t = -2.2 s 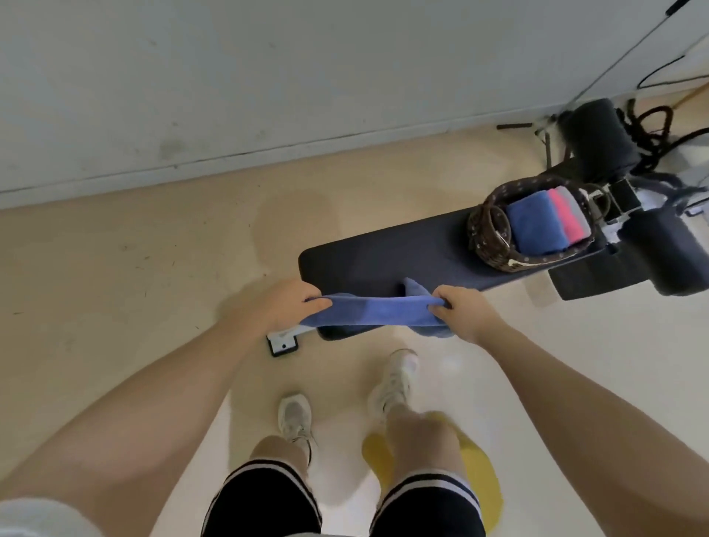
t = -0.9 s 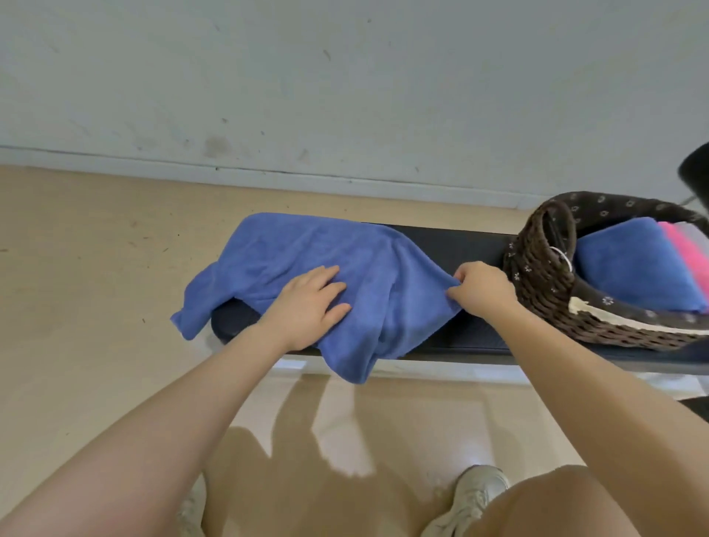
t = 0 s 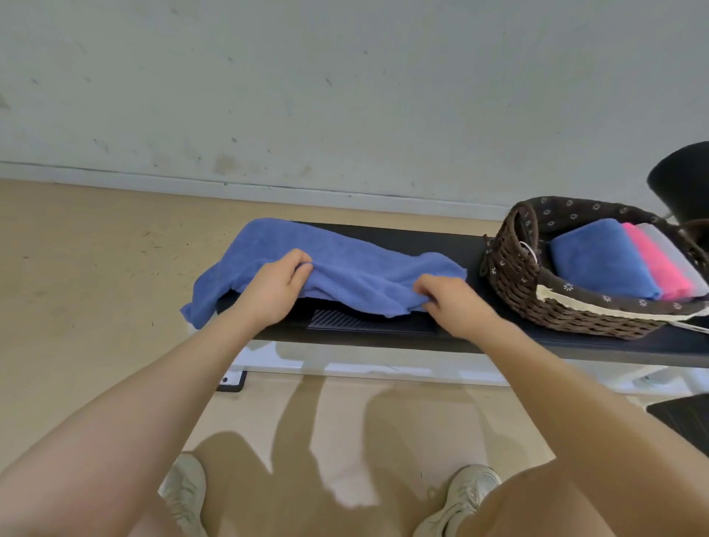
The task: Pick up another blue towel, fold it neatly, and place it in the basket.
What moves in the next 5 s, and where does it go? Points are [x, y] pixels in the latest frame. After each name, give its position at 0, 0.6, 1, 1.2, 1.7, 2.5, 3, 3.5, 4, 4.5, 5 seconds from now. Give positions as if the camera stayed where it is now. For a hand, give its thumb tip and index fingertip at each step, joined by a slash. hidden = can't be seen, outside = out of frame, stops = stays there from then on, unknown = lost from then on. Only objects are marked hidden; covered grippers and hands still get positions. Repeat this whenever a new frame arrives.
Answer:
blue towel: [332, 269] [342, 289] [334, 295] [338, 299] [351, 298] [308, 302] [327, 294] [330, 277] [346, 277] [337, 275] [338, 293]
left hand: [307, 262]/[308, 276] [303, 365]/[306, 339] [331, 321]/[320, 331] [316, 278]/[319, 282] [318, 255]/[313, 236] [212, 288]/[209, 299] [198, 277]/[206, 288] [213, 292]/[227, 296] [247, 261]/[257, 264] [162, 285]/[144, 265] [304, 293]/[305, 272]
right hand: [430, 298]/[421, 298] [413, 312]/[410, 304] [396, 288]/[406, 305] [395, 276]/[405, 272] [408, 259]/[427, 238] [279, 229]/[282, 228] [253, 245]/[262, 248] [259, 272]/[259, 280] [243, 302]/[266, 286] [289, 308]/[273, 289] [398, 286]/[406, 270]

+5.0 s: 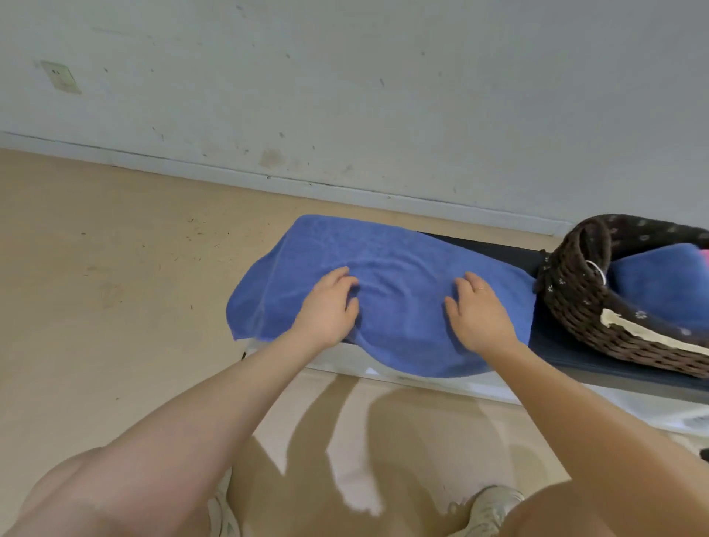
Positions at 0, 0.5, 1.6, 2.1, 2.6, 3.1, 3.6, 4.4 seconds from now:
blue towel: [385, 297] [389, 288] [384, 296] [356, 282] [324, 298] [325, 299] [324, 298] [317, 287]
left hand: [354, 294]/[355, 273] [435, 356]/[427, 346] [315, 273]/[302, 256] [251, 289]/[244, 301] [242, 273]/[234, 277] [238, 266]/[216, 286] [216, 253]/[208, 264] [217, 248]/[221, 249]
right hand: [448, 296]/[457, 280] [515, 269]/[506, 261] [378, 261]/[387, 249] [261, 261]/[259, 266] [243, 259]/[244, 259] [249, 269]/[251, 275] [235, 236]/[238, 243] [233, 264]/[233, 252]

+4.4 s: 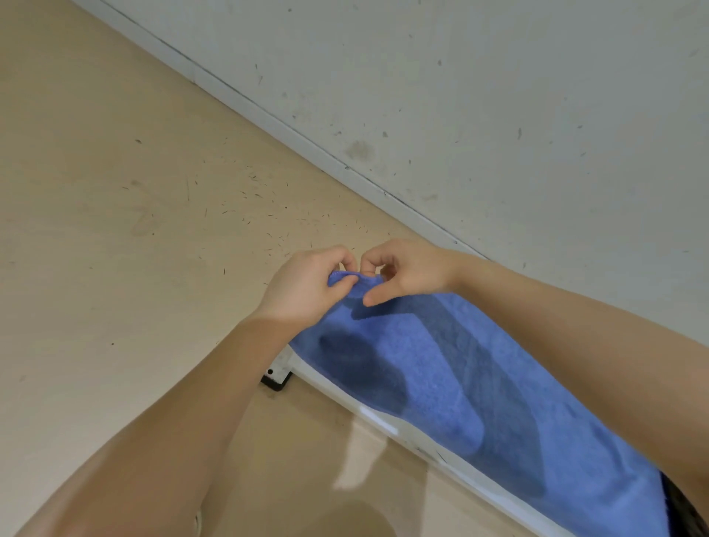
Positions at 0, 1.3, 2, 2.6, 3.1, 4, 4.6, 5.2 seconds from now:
blue towel: [471, 387] [426, 345] [514, 380] [538, 405] [523, 407] [540, 417] [551, 429] [548, 427]
left hand: [351, 273]/[354, 275] [327, 278]/[310, 282] [460, 335]/[453, 338] [651, 512]/[650, 503] [593, 381]/[582, 386] [516, 359]/[501, 330] [475, 408]/[464, 370] [447, 418]/[411, 414]
right hand: [363, 300]/[374, 290] [428, 214]/[415, 210] [514, 210]/[519, 219] [666, 386]/[642, 353] [633, 389]/[626, 395] [635, 473]/[630, 478] [639, 524]/[638, 530] outside

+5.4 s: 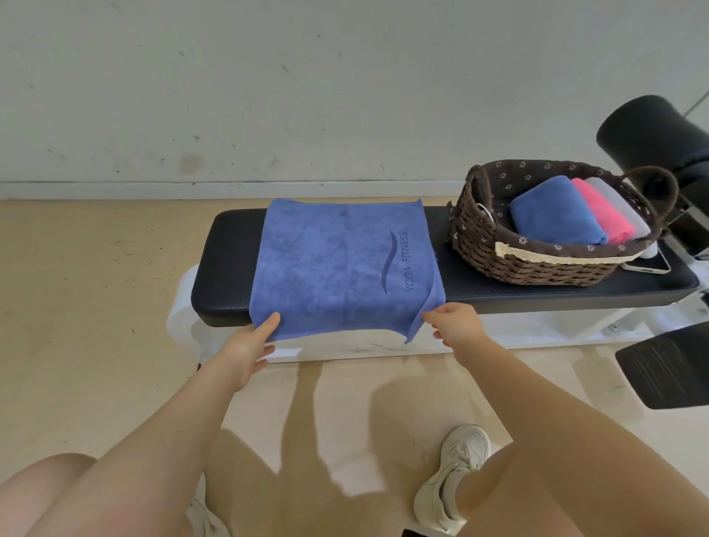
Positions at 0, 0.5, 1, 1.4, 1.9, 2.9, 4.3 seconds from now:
blue towel: [346, 268] [349, 270] [348, 274] [348, 275] [349, 274] [351, 272] [319, 257]
left hand: [279, 309]/[272, 318] [273, 307]/[280, 310] [266, 313]/[272, 318] [266, 306]/[274, 311] [434, 335]/[431, 309] [436, 319]/[418, 314] [309, 282]/[302, 285]
right hand: [424, 313]/[427, 318] [430, 308]/[431, 317] [431, 316]/[431, 316] [441, 314]/[443, 312] [440, 305]/[437, 311] [433, 311]/[431, 313] [357, 196]/[361, 195]

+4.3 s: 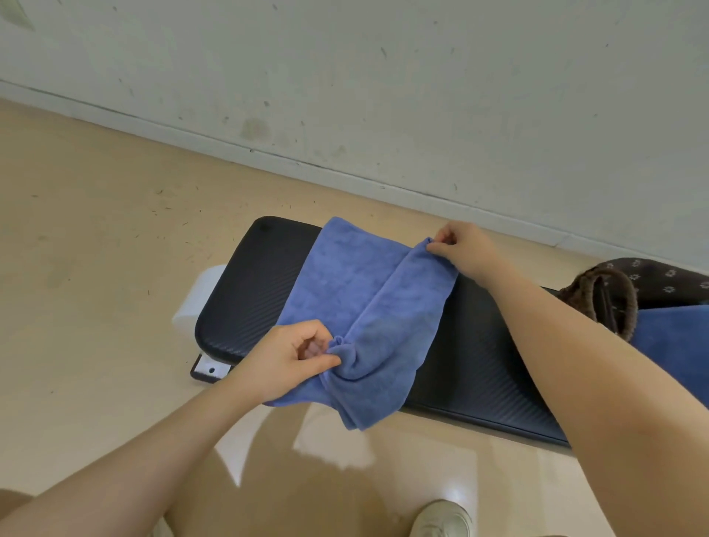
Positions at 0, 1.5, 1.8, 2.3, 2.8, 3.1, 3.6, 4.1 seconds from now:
blue towel: [360, 316] [365, 331] [431, 323] [394, 75] [337, 338] [384, 336] [391, 344] [395, 346]
left hand: [340, 354]/[330, 354] [211, 294]/[204, 315] [131, 100]/[138, 113] outside [390, 459]/[383, 473] [474, 446]/[494, 434] [294, 360]/[294, 341] [273, 357]/[272, 389]
right hand: [429, 245]/[435, 247] [590, 235]/[605, 243] outside [674, 41]/[697, 17] [495, 300]/[483, 278] [512, 273]/[501, 285] [470, 405]/[486, 395] [475, 430]/[466, 429]

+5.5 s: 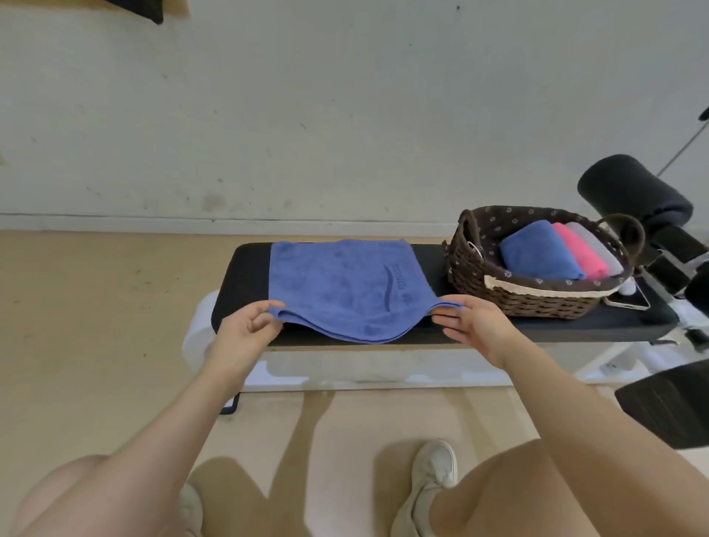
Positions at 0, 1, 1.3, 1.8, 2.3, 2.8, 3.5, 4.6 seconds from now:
blue towel: [349, 288] [346, 270] [345, 270] [341, 263] [343, 267] [341, 271] [324, 264] [314, 269]
left hand: [280, 320]/[290, 306] [272, 243]/[275, 252] [273, 239]/[270, 248] [318, 249]/[306, 226] [334, 275]/[312, 245] [390, 265]/[379, 241] [335, 254]/[336, 235] [291, 261]/[280, 243]
right hand: [458, 322]/[434, 304] [417, 241]/[417, 251] [411, 235]/[413, 250] [347, 252]/[352, 237] [399, 262]/[413, 246] [406, 242]/[411, 259] [344, 253]/[347, 243] [322, 265]/[330, 239]

